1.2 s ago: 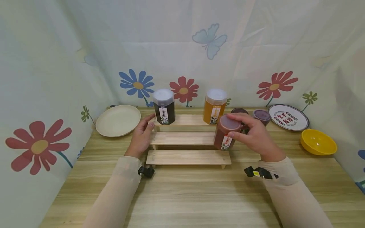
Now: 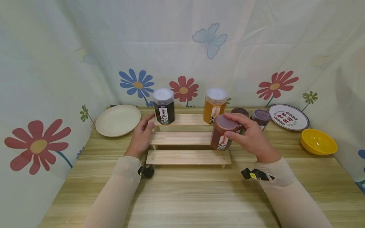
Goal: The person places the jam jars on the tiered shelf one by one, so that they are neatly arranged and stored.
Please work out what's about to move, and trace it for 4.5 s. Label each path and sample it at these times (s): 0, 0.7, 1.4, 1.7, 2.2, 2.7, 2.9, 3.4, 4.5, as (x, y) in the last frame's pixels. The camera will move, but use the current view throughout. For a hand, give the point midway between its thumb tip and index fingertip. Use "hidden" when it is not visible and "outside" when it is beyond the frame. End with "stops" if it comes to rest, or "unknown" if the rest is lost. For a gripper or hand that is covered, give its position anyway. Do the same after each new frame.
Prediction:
red jam jar: (224, 132) (223, 132) (218, 132) (215, 132) (212, 132) (211, 131) (210, 131) (209, 131) (199, 129)
right hand: (221, 123) (222, 123) (218, 124) (215, 124) (212, 124) (211, 123) (210, 123) (209, 122) (199, 121)

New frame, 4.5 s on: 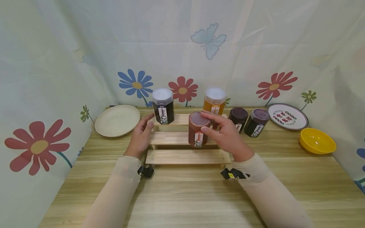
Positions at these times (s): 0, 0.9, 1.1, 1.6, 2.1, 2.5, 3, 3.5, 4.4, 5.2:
red jam jar: (198, 129) (194, 128) stops
right hand: (198, 121) (193, 119) (191, 119) (190, 119) (190, 119) (208, 111) (232, 104) (233, 110) (233, 115) (232, 115)

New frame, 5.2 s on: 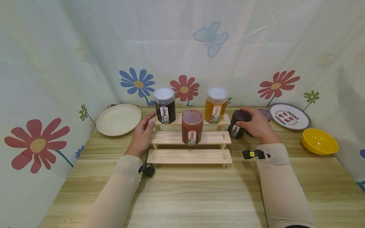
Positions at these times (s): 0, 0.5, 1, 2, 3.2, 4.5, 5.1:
dark purple jam jar: (239, 124) (239, 125) (241, 126) (245, 136) (226, 148) (209, 149) (203, 151)
right hand: (234, 115) (233, 115) (234, 115) (234, 127) (218, 142) (207, 143) (199, 146)

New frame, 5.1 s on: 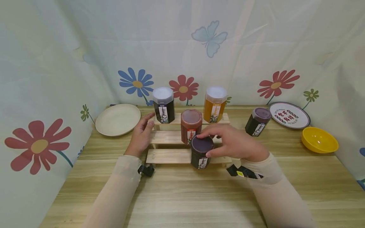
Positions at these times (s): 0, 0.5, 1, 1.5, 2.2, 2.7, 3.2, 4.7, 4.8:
dark purple jam jar: (201, 151) (197, 153) (193, 154) (189, 155) (180, 153) (177, 151) (176, 151) (167, 148) (165, 148)
right hand: (198, 146) (193, 148) (188, 150) (184, 150) (176, 148) (172, 146) (174, 147) (168, 144) (168, 144)

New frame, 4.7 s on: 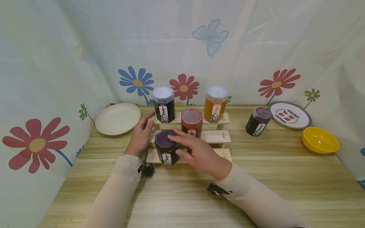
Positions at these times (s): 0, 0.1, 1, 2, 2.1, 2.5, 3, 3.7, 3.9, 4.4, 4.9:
dark jam jar with lighter purple lid: (259, 122) (259, 122) (259, 122) (258, 122) (258, 121) (257, 122) (256, 123) (256, 124) (256, 124) (253, 124) (247, 134)
right hand: (168, 143) (168, 144) (195, 133) (252, 110) (253, 112) (252, 113) (251, 113) (250, 114) (249, 114) (245, 114) (239, 126)

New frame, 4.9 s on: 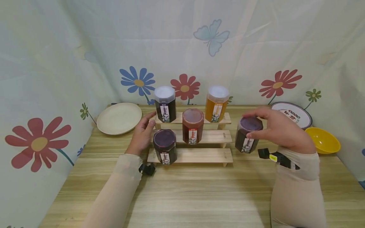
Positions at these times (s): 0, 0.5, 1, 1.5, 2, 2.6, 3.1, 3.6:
dark jam jar with lighter purple lid: (249, 134) (237, 144) (229, 147) (228, 148) (227, 147) (221, 148) (218, 148) (217, 148)
right hand: (240, 126) (228, 135) (221, 141) (225, 140) (225, 139) (218, 139) (215, 139) (214, 139)

